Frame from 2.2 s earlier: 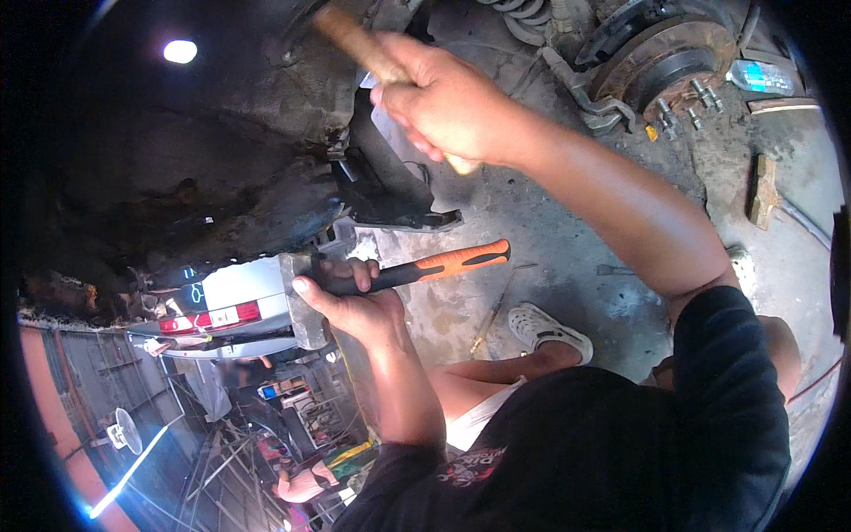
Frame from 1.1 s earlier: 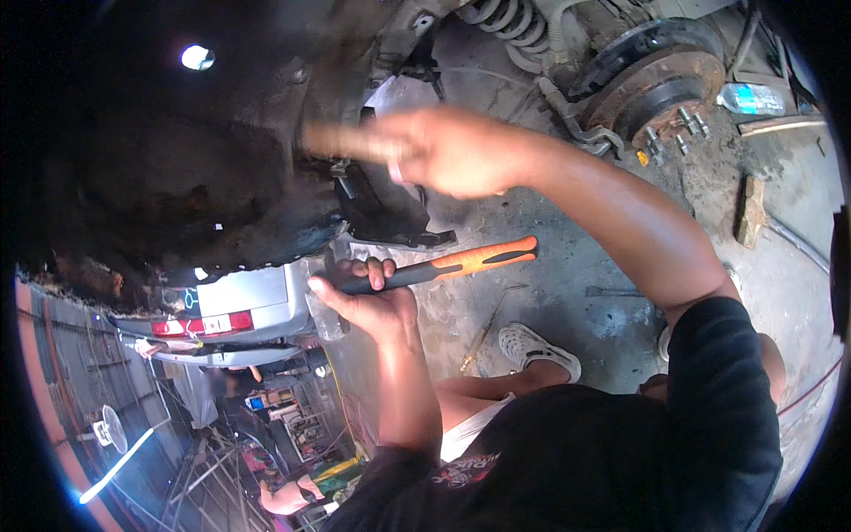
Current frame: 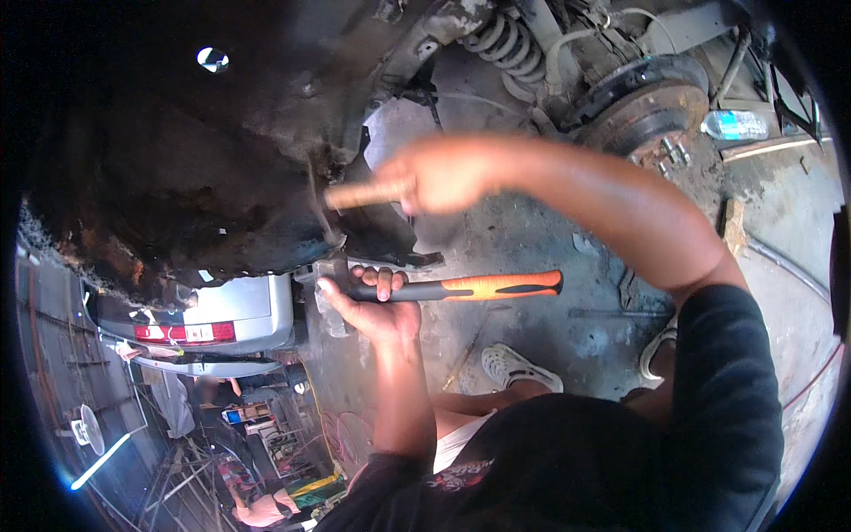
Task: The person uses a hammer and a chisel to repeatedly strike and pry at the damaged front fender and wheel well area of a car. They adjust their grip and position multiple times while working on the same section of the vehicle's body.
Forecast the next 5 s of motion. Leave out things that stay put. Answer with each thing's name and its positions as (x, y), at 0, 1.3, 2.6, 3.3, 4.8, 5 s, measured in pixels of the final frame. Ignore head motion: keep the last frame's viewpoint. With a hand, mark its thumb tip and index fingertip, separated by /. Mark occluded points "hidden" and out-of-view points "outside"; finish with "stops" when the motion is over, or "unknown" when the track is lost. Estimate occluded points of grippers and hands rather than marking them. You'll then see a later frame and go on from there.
wooden-handled body hammer: (366, 194) (630, 296) (552, 236) (624, 368) (614, 343) (604, 342)
sledgehammer with orange and black handle: (428, 290) (346, 364) (390, 400) (387, 403) (396, 399) (395, 399)
left hand: (315, 288)/(358, 277) (342, 352)/(349, 346) (409, 357)/(410, 350) (440, 373)/(428, 383) (453, 390)/(446, 371) (448, 390)/(440, 375)
right hand: (408, 203)/(398, 198) (653, 336)/(654, 314) (566, 277)/(566, 225) (633, 384)/(615, 354) (638, 363)/(620, 342) (619, 354)/(610, 335)

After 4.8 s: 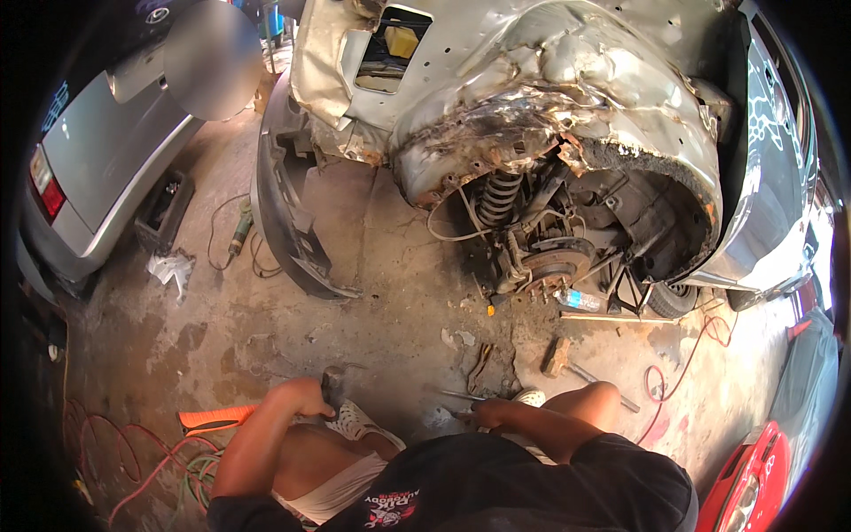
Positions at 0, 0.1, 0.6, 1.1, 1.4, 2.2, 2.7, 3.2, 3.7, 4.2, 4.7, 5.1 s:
wooden-handled body hammer: (461, 416) (459, 410) (456, 322) (566, 245) (507, 186) (449, 192) (454, 192) (465, 210) (488, 271) (450, 403) (484, 408) (456, 400)
sledgehammer with orange and black handle: (247, 415) (246, 414) (301, 332) (311, 199) (291, 184) (290, 179) (299, 194) (304, 258) (188, 452) hidden hidden hidden
left hand: (335, 418)/(316, 400) (327, 417)/(309, 402) (320, 310)/(305, 323) (370, 69)/(350, 120) (365, 42)/(357, 78) (366, 47)/(364, 73) (375, 58)/(375, 79) (349, 113)/(339, 155) (258, 373)/(235, 383) (319, 465)/(306, 455) (329, 421)/(321, 408) (328, 352)/(320, 338)
right hand: (484, 432)/(466, 416) (475, 419)/(463, 407) (473, 343)/(465, 343) (549, 228)/(546, 230) (496, 209)/(489, 214) (451, 219)/(441, 218) (453, 219)/(445, 223) (464, 234)/(458, 232) (470, 282)/(464, 283) (468, 424)/(474, 418) (499, 434)/(501, 426) (477, 422)/(478, 417)

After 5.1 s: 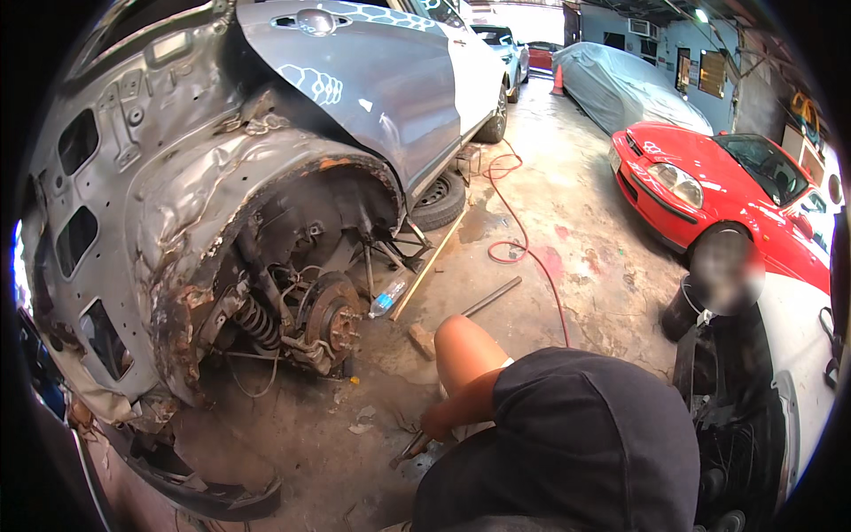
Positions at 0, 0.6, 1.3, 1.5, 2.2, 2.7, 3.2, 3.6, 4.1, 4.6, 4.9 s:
wooden-handled body hammer: (414, 447) (426, 440) (428, 446) (414, 448) (295, 388) (264, 317) (302, 282) (229, 363) (214, 392) (219, 402) (261, 308)
left hand: (314, 529)/(302, 528) outside outside outside outside outside outside outside outside outside outside
right hand: (443, 437)/(440, 435) (460, 434)/(433, 444) (444, 437)/(442, 435) (433, 442)/(429, 440) (306, 392)/(311, 398) (249, 342)/(248, 343) (303, 265)/(301, 263) (241, 383)/(241, 388) (229, 407)/(230, 409) (236, 409)/(237, 411) (253, 332)/(254, 332)

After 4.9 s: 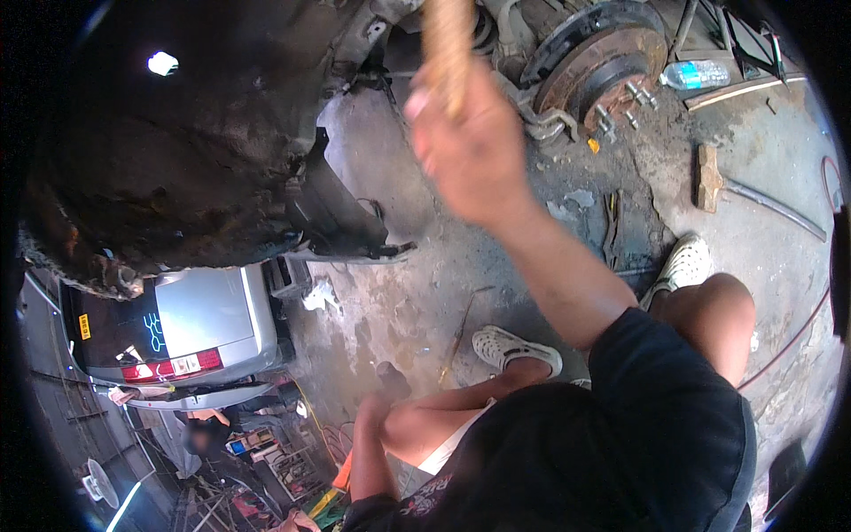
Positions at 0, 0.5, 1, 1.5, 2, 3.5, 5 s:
wooden-handled body hammer: (449, 40) (354, 136) (361, 166) (389, 120) (345, 155) (343, 192) (409, 132)
sledgehammer with orange and black handle: (367, 426) (376, 402) (314, 310) (263, 305) (270, 298) (279, 296) (271, 305)
left hand: (393, 392)/(386, 392) (389, 384)/(384, 389) (283, 249)/(289, 251) (264, 234)/(266, 236) (267, 229)/(268, 228) (275, 232)/(273, 228) (268, 238)/(268, 242)
right hand: (413, 102)/(422, 93) (371, 203)/(386, 190) (376, 216)/(387, 203) (396, 188)/(409, 175) (370, 218)/(385, 205) (363, 239)/(377, 225) (365, 170)/(367, 166)

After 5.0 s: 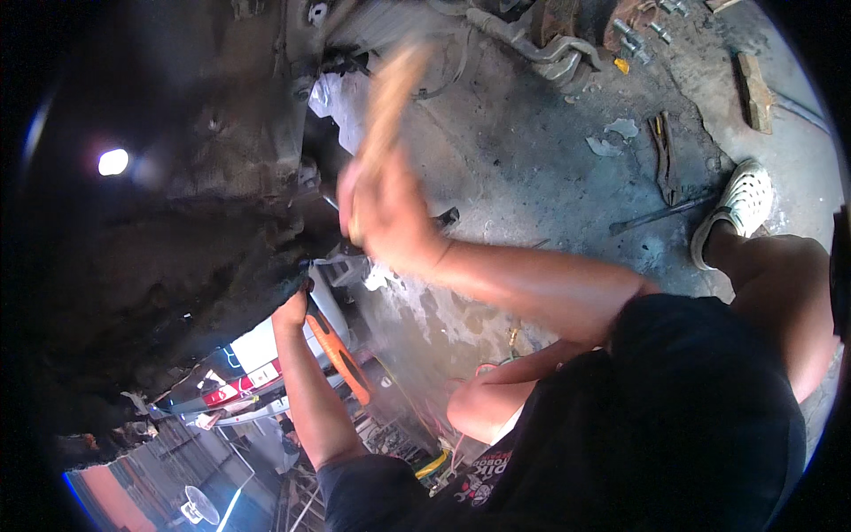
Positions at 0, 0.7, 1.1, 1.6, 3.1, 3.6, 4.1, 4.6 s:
wooden-handled body hammer: (383, 126) (340, 162) (343, 256) (334, 210) (453, 96) (341, 239) (344, 193) (391, 173)
sledgehammer with orange and black handle: (319, 327) (316, 333) (315, 334) (312, 332) (316, 349) (318, 344) (324, 347) (335, 342)
right hand: (348, 189)/(352, 181) (350, 201)/(360, 209) (361, 261)/(378, 266) (360, 219)/(368, 214) (366, 179)/(371, 182) (366, 252)/(372, 246) (370, 235)/(380, 224) (368, 238)/(377, 226)

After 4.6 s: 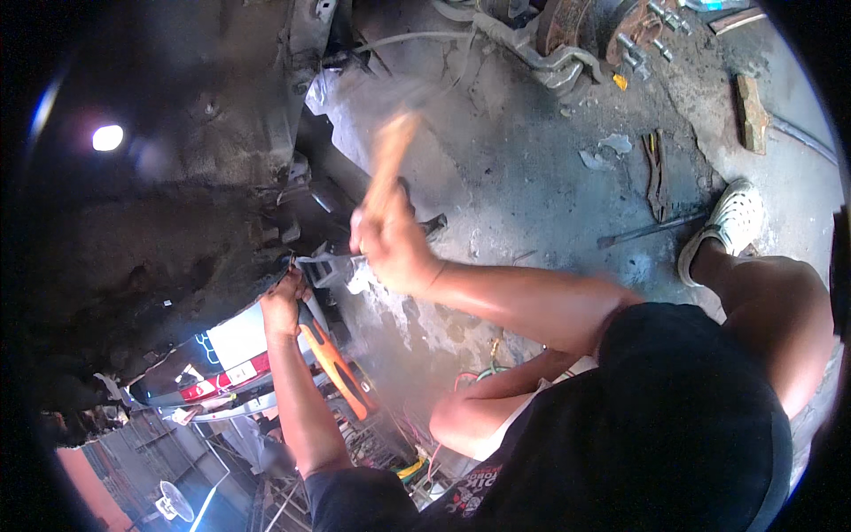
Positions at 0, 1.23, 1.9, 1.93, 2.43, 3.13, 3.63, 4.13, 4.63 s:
wooden-handled body hammer: (386, 170) (357, 159) (351, 159) (363, 179) (324, 197) (346, 219) (335, 209) (365, 137) (336, 204)
sledgehammer with orange and black handle: (316, 339) (324, 321) (316, 322) (315, 319) (317, 324) (319, 316) (316, 318) (317, 323) (315, 325)
left hand: (294, 270)/(292, 264) (298, 259)/(297, 254) (294, 257)/(295, 253) (295, 256)/(295, 252) (296, 264)/(296, 263) (298, 249)/(303, 258) (297, 249)/(299, 254) (291, 260)/(292, 264) (291, 258)/(292, 261)
right hand: (357, 234)/(367, 223) (346, 227)/(363, 213) (345, 226)/(356, 212) (345, 226)/(356, 212) (350, 239)/(359, 221) (374, 248)/(381, 233) (352, 238)/(365, 229) (345, 208)/(357, 207) (356, 237)/(371, 224)

